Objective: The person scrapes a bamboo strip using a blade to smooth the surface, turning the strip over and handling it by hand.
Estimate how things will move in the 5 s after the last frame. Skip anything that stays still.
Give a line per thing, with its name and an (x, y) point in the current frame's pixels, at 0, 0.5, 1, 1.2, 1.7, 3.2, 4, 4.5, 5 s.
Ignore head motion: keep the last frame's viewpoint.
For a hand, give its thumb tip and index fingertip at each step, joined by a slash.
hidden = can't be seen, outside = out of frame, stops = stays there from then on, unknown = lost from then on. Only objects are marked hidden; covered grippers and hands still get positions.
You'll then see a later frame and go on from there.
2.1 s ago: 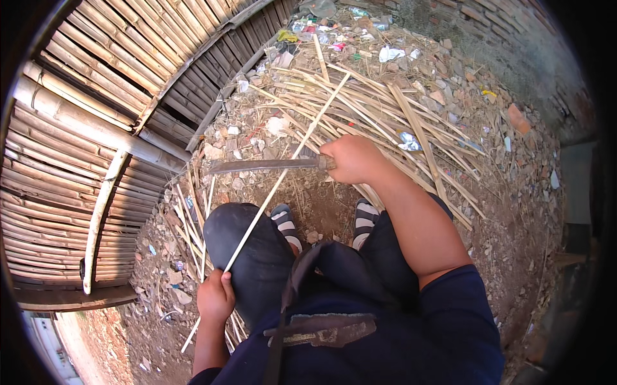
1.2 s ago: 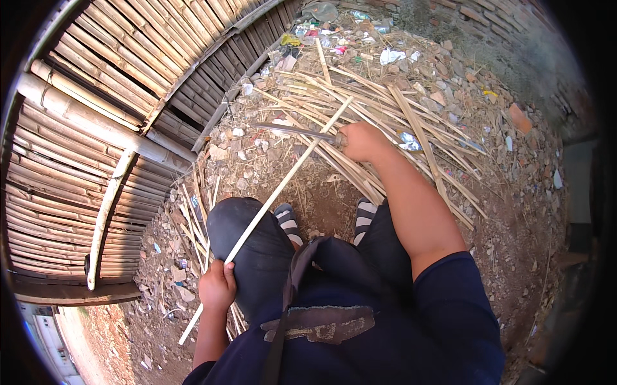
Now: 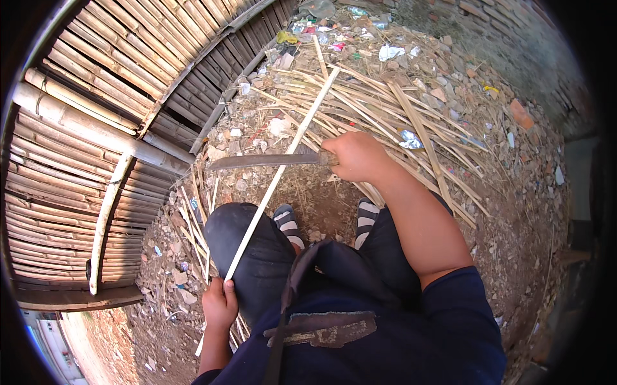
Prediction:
machete with wooden handle: (283, 159) (280, 173) (302, 115) (296, 118) (283, 163) (303, 129) (309, 127) (312, 101) (296, 136)
right hand: (340, 163)/(336, 153) (329, 176)/(326, 165) (344, 147)/(339, 135) (344, 145)/(340, 131) (323, 180)/(330, 165) (345, 151)/(340, 143) (356, 149)/(351, 138) (351, 135)/(348, 125) (341, 153)/(339, 140)

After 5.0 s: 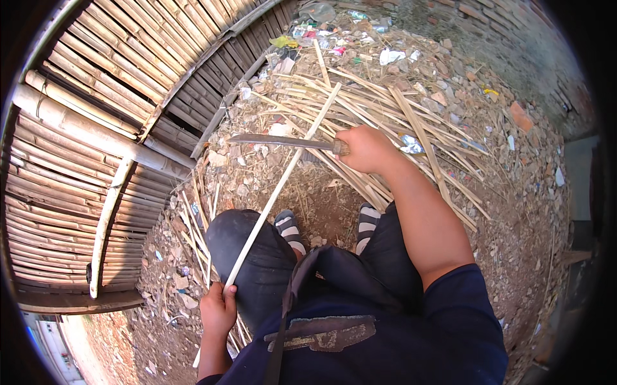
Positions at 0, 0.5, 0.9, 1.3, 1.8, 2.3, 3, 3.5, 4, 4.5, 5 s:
machete with wooden handle: (296, 142) (276, 174) (277, 177) (284, 158) (283, 167) (287, 159) (291, 137) (311, 108) (284, 142) (273, 183) (280, 165)
left hand: (232, 286)/(226, 295) (229, 290)/(226, 299) (231, 290)/(225, 298) (231, 287)/(225, 296) (232, 292)/(226, 302) (232, 287)/(229, 299) (228, 287)/(229, 299) (227, 287)/(225, 299) (226, 289)/(226, 305) (225, 293)/(226, 309) (224, 298)/(226, 306)
right hand: (341, 159)/(339, 146) (325, 183)/(319, 169) (329, 173)/(327, 161) (332, 166)/(330, 155) (332, 178)/(330, 164) (330, 178)/(324, 167) (335, 161)/(333, 152) (340, 142)/(337, 132) (327, 165)/(327, 154) (326, 181)/(320, 173) (326, 181)/(327, 169)

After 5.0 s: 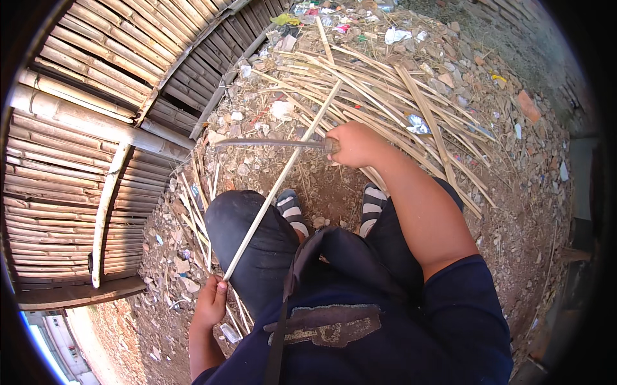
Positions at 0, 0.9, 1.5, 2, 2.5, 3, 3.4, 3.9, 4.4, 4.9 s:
machete with wooden handle: (285, 142) (304, 108) (285, 120) (302, 88) (277, 140) (270, 166) (266, 171) (275, 164) (300, 118) (279, 143)
left hand: (224, 281)/(227, 290) (228, 268)/(225, 276) (228, 268)/(222, 279) (232, 270)/(223, 279) (233, 270)/(227, 280) (234, 268)/(230, 279) (233, 272)/(229, 283) (237, 282)/(232, 292) (239, 282)/(233, 290) (236, 278)/(232, 285)
right hand: (334, 160)/(335, 148) (341, 147)/(336, 138) (337, 142)/(330, 129) (339, 123)/(341, 111) (327, 154)/(328, 138) (325, 167)/(322, 156) (320, 164)/(314, 155) (335, 166)/(323, 149) (350, 153)/(343, 143) (338, 159)/(329, 145)

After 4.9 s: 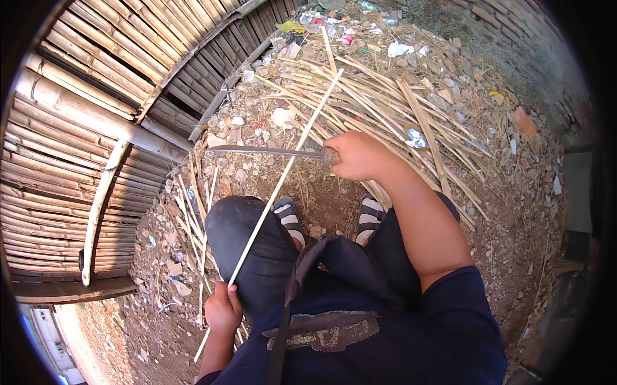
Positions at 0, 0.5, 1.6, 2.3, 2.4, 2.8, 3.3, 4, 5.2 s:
long thin bamboo strip: (267, 207) (272, 208) (269, 201) (269, 193) (268, 194) (270, 204) (274, 198) (270, 201) (268, 200)
machete with wooden handle: (281, 152) (283, 163) (291, 127) (312, 93) (289, 131) (299, 127) (290, 141) (314, 102) (353, 82)
left hand: (233, 285)/(229, 293) (233, 281)/(226, 288) (231, 279)/(225, 286) (232, 275)/(226, 283) (233, 277)/(227, 285) (233, 277)/(226, 285) (232, 277)/(225, 285) (231, 275)/(224, 282) (228, 273)/(222, 280)
right hand: (339, 170)/(330, 156) (345, 167)/(335, 156) (346, 147)/(340, 133) (368, 122)/(365, 113) (354, 139)/(347, 127) (355, 146)/(349, 133) (353, 152)/(346, 140) (358, 137)/(352, 123) (365, 120)/(365, 113)

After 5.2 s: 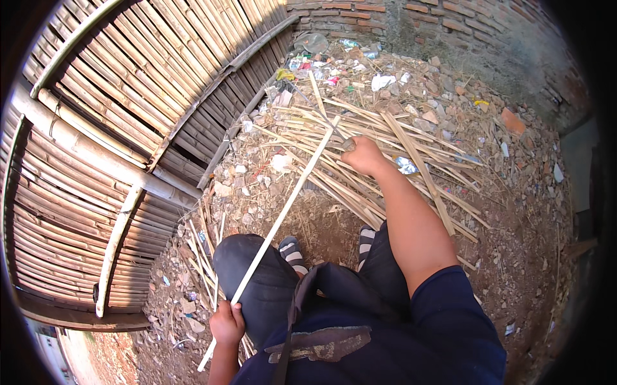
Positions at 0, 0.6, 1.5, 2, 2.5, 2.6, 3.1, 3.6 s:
machete with wooden handle: (331, 125) (344, 102) (273, 201) (301, 151) (314, 143) (293, 154) (270, 192) (271, 203)
right hand: (345, 157)/(345, 151) (363, 140)/(370, 131) (320, 208)/(309, 197) (332, 178)/(331, 172) (343, 168)/(339, 163) (330, 181)/(327, 173) (318, 203)/(313, 195) (319, 196)/(314, 189)

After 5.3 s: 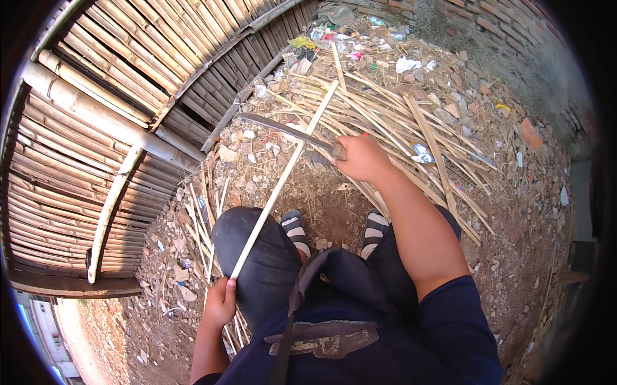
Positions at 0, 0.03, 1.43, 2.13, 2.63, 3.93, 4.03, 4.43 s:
machete with wooden handle: (298, 134) (297, 131) (280, 167) (280, 146) (290, 129) (314, 120) (306, 123) (289, 167)
right hand: (340, 162)/(343, 150) (337, 162)/(341, 150) (335, 177)/(331, 164) (335, 163)/(333, 148) (341, 152)/(340, 138) (352, 143)/(352, 132) (343, 151)/(342, 139) (340, 177)/(335, 167)

